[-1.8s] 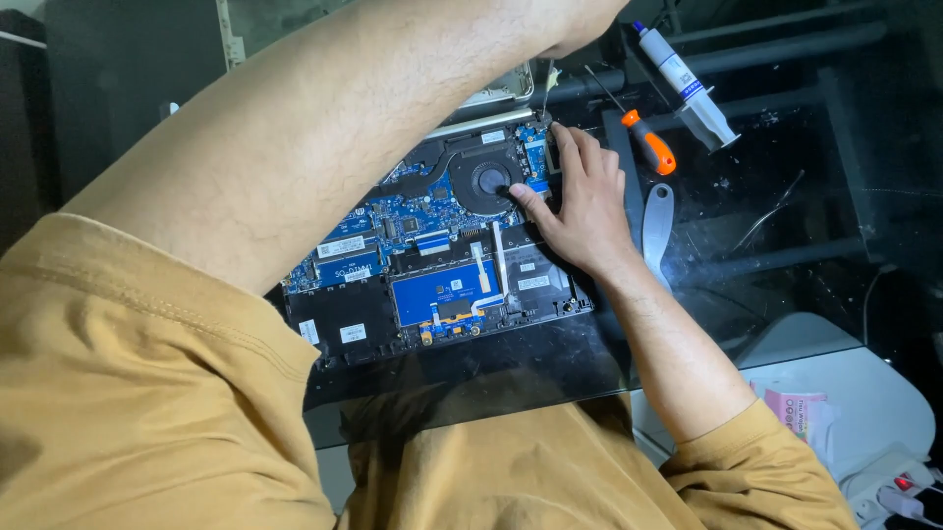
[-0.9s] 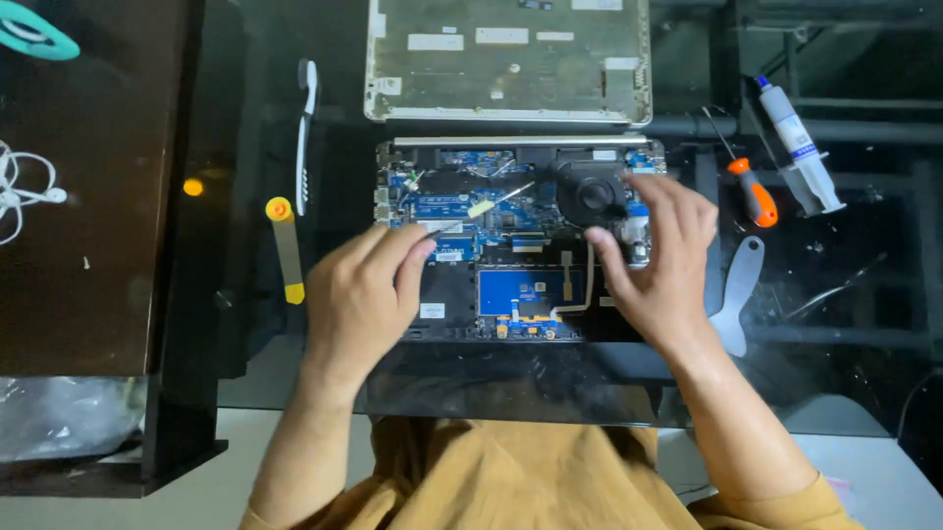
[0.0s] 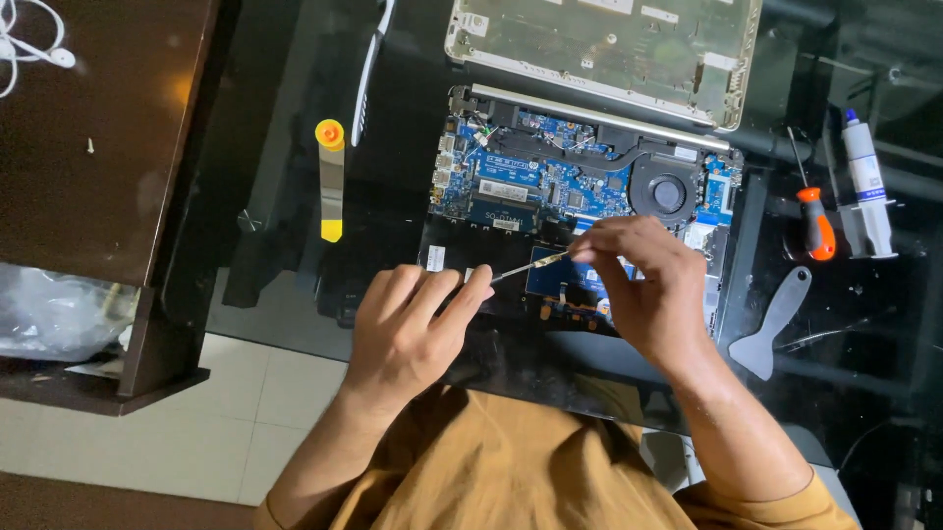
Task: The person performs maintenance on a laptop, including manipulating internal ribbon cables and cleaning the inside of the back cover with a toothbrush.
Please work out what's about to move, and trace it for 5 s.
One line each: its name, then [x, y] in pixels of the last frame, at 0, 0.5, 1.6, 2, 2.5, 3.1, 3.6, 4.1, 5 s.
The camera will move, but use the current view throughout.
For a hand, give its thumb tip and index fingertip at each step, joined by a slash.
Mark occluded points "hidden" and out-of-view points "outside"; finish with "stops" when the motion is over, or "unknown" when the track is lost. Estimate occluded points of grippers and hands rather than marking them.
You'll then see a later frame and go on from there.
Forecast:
thin precision screwdriver with yellow tape: [525, 268] [532, 282] [521, 272] [525, 268] [527, 274] [454, 195] [423, 85] [435, 80] [447, 71]
left hand: [477, 292]/[494, 276] [483, 297]/[507, 283] [462, 294]/[476, 281] [469, 290]/[481, 277] [469, 284]/[480, 277] [404, 198]/[403, 195] [354, 23]/[367, 62] [386, 30]/[395, 47] [423, 23]/[427, 30]
right hand: [575, 247]/[570, 245] [567, 269]/[564, 272] [602, 253]/[621, 242] [601, 252]/[618, 241] [588, 264]/[595, 253] [569, 281]/[611, 209] [574, 274]/[598, 209] stops

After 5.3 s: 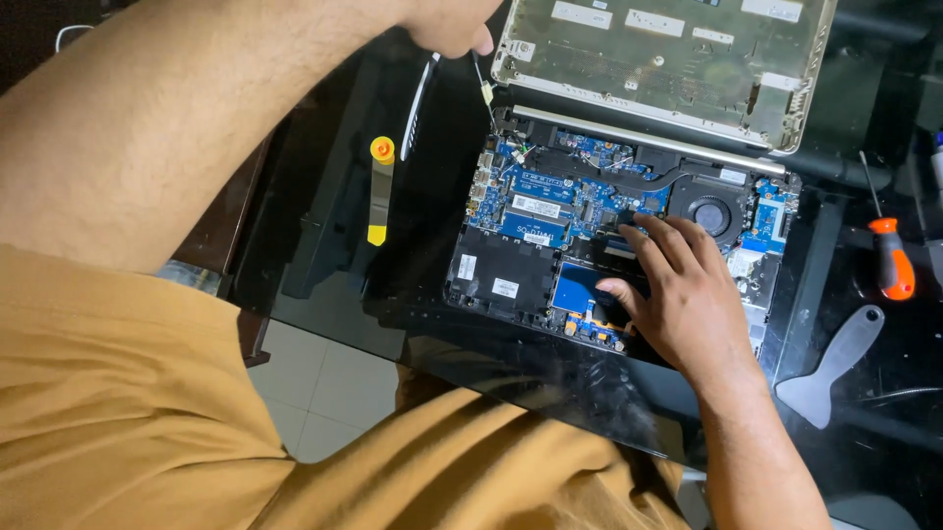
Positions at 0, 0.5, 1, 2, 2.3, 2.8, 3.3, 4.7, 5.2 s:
thin precision screwdriver with yellow tape: [483, 85] [492, 104] [493, 101] [488, 104] [489, 93] [492, 94] [488, 95] hidden hidden
left hand: [515, 148]/[514, 155] [608, 429]/[613, 427] [505, 87]/[503, 98] [496, 78]/[496, 65] [494, 78]/[497, 68] [493, 72]/[486, 88] [491, 74]/[491, 77] unknown

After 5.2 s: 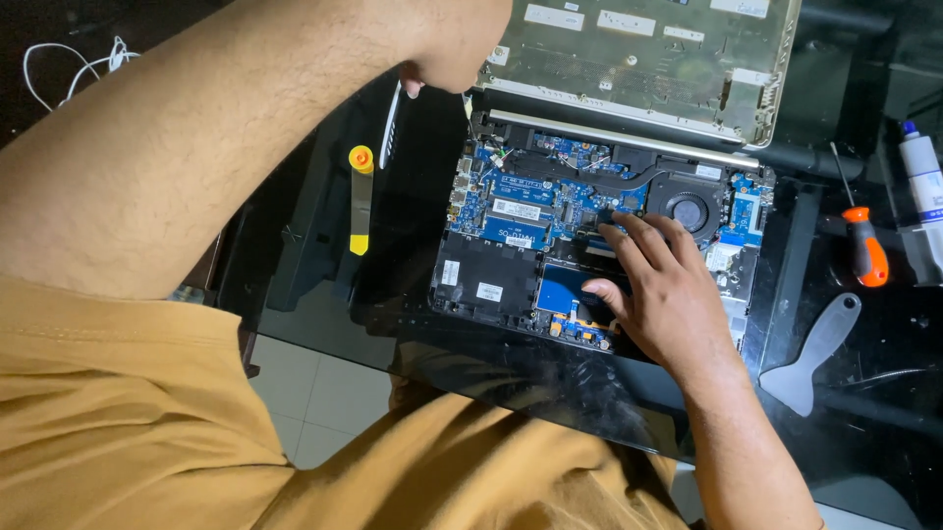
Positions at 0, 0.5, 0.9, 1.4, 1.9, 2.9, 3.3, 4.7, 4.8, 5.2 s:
thin precision screwdriver with yellow tape: hidden [465, 102] [572, 232] [575, 286] [557, 275] [569, 295] [565, 291] [439, 107] [437, 105] [446, 102]
right hand: [584, 283]/[603, 230] [586, 282]/[601, 233] [616, 281]/[655, 259] [598, 293]/[606, 288] [674, 260]/[687, 258] [654, 279]/[660, 278] [652, 279]/[653, 274] [613, 282]/[624, 289] [628, 279]/[619, 282] [606, 275]/[607, 261]

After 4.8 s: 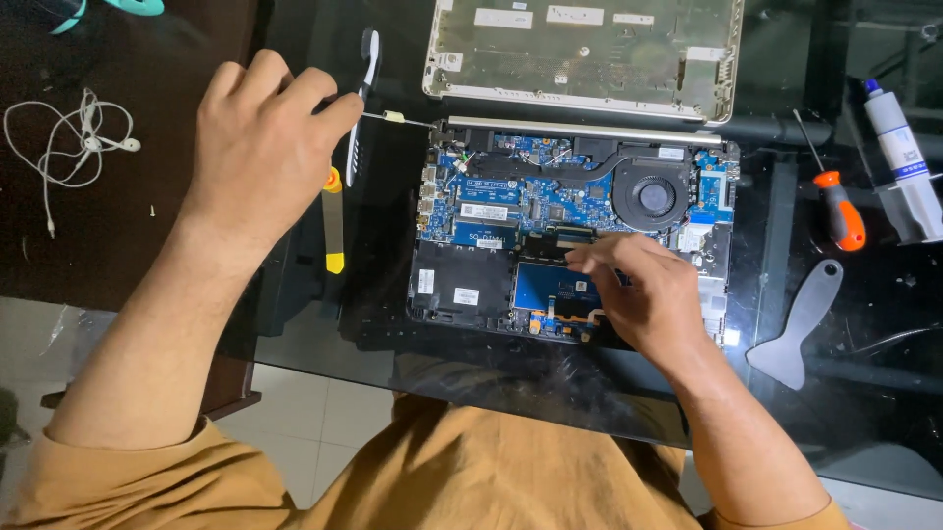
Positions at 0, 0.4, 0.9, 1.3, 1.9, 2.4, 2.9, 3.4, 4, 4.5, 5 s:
thin precision screwdriver with yellow tape: [383, 115] [390, 111] [415, 92] [428, 80] [428, 84] [428, 85] [423, 88] [424, 86] [425, 92] [424, 92] [432, 92]
left hand: [316, 112]/[346, 98] [321, 90]/[351, 97] [352, 46]/[340, 56] [423, 50]/[426, 62] [443, 49]/[442, 62] [428, 41]/[409, 48] [414, 42]/[402, 54] [405, 40]/[389, 57] [428, 63]/[418, 57] [413, 56]/[416, 72] [446, 60]/[415, 61]
right hand: [593, 265]/[581, 269] [570, 264]/[567, 249] [565, 267]/[568, 251] [560, 268]/[566, 252] [562, 266]/[569, 250] [560, 265]/[567, 253] [560, 260]/[568, 255] [562, 261]/[570, 256] [566, 255]/[575, 223] [562, 260]/[573, 224] [560, 263]/[574, 220]

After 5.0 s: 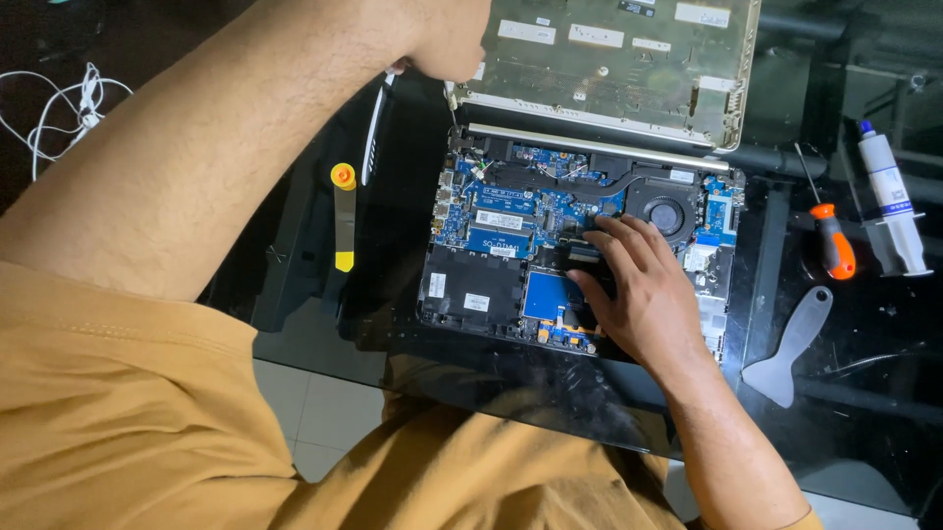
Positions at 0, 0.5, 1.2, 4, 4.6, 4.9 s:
thin precision screwdriver with yellow tape: [451, 97] [453, 95] [450, 96] hidden [377, 194] [384, 213]
left hand: [469, 67]/[436, 65] [506, 63]/[464, 70] [469, 82]/[458, 60] unknown
right hand: [574, 274]/[591, 234] [573, 275]/[590, 234] [574, 276]/[586, 240] [576, 281]/[588, 235] [652, 303]/[667, 247] [616, 214]/[622, 184]

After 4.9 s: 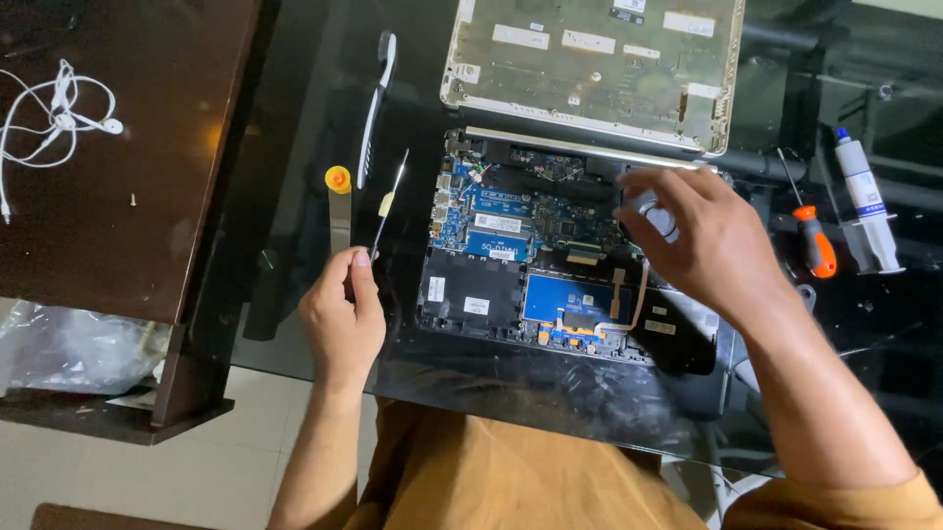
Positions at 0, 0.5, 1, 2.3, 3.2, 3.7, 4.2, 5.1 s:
left hand: [362, 259]/[368, 255] [361, 257]/[360, 249] [371, 259]/[365, 243] [547, 254]/[556, 242] [580, 278]/[585, 277] [577, 273]/[594, 269] [580, 257]/[585, 245] [570, 252]/[584, 248]
right hand: [620, 214]/[626, 185] [494, 138]/[491, 112] [622, 285]/[622, 244] [712, 249]/[719, 220] [597, 246]/[596, 236] [599, 240]/[595, 231] [612, 254]/[611, 249] [608, 255]/[603, 250]

